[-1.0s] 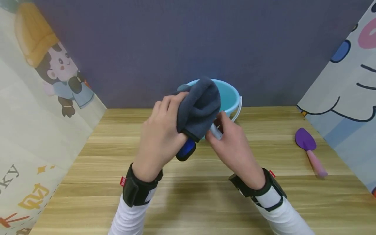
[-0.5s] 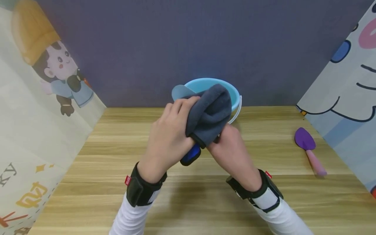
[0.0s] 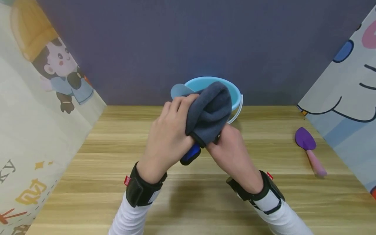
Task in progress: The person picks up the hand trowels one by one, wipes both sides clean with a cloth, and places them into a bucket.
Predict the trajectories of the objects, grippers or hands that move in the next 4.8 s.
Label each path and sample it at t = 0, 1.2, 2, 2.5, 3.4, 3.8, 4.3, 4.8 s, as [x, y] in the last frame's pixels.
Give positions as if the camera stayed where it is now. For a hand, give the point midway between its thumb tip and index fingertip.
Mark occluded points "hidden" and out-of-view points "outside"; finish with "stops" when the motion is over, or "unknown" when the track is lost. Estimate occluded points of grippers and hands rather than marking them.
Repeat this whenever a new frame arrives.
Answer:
dark gray and blue cloth: [207, 116] [198, 111] [179, 100] [177, 98] [178, 99] [196, 113] [199, 118] [196, 117]
light blue hand trowel: [180, 91] [206, 136] [196, 121] [195, 120] [201, 119] [211, 130] [209, 134] [208, 138]
left hand: [198, 110] [191, 106] [173, 96] [169, 94] [170, 97] [189, 108] [192, 113] [191, 112]
right hand: [206, 131] [203, 132] [201, 132] [201, 131] [208, 126] [206, 130] [203, 137] [201, 137]

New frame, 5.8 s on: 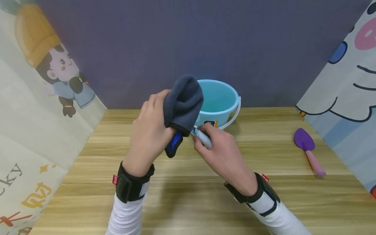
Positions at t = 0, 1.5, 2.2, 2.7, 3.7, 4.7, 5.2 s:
dark gray and blue cloth: [182, 109] [165, 102] [160, 100] [184, 109] [200, 116] [186, 110] [177, 106]
light blue hand trowel: [196, 131] [189, 126] [195, 120] [203, 126] hidden [199, 131] [193, 128]
left hand: [176, 104] [158, 99] [154, 96] [178, 104] [195, 111] [180, 106] [170, 102]
right hand: [198, 137] [198, 138] [203, 131] [203, 129] [206, 134] [201, 134] [200, 135]

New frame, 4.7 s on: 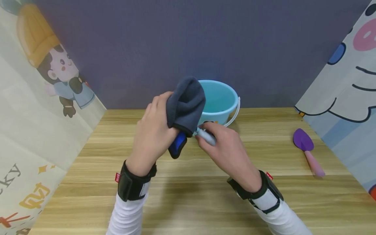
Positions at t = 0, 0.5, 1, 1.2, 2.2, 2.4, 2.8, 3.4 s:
dark gray and blue cloth: [185, 110] [176, 106] [171, 104] [169, 104] [162, 103] [163, 103] [165, 105] hidden
light blue hand trowel: [197, 131] [192, 128] [191, 127] [191, 126] [209, 93] [209, 98] [205, 106] hidden
left hand: [179, 106] [169, 102] [163, 101] [162, 101] [157, 97] [158, 98] [160, 98] unknown
right hand: [199, 134] [198, 135] [198, 135] [198, 136] [219, 103] [218, 102] [213, 106] unknown

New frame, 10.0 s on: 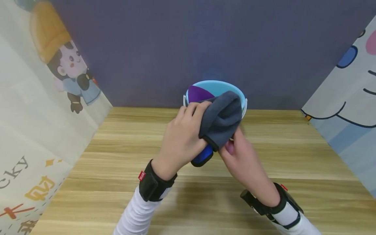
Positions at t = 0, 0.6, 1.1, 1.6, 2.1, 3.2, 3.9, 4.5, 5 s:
dark gray and blue cloth: [219, 122] [213, 118] [202, 109] [190, 103] [179, 98] [192, 104] [223, 125] [211, 116] [195, 109]
purple trowel with pink handle: [200, 95] [223, 141] [213, 132] [208, 128] [207, 127] [217, 124] [191, 105] [222, 141] [208, 133]
left hand: [212, 116] [206, 112] [196, 104] [181, 99] [172, 94] [184, 102] [215, 119] [204, 112] [189, 104]
right hand: [221, 131] [219, 137] [216, 141] [215, 142] [215, 138] [221, 132] [223, 144] [219, 140] [215, 141]

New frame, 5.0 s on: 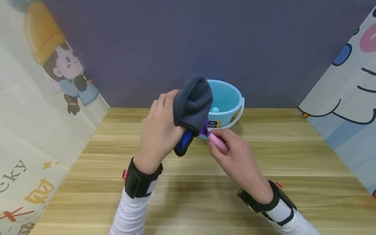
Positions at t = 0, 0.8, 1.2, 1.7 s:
dark gray and blue cloth: [192, 108] [176, 103] [169, 101] [169, 101]
purple trowel with pink handle: [206, 132] [202, 133] [202, 132] [212, 98]
left hand: [186, 104] [169, 99] [162, 97] [162, 96]
right hand: [212, 140] [210, 142] [210, 141] [218, 103]

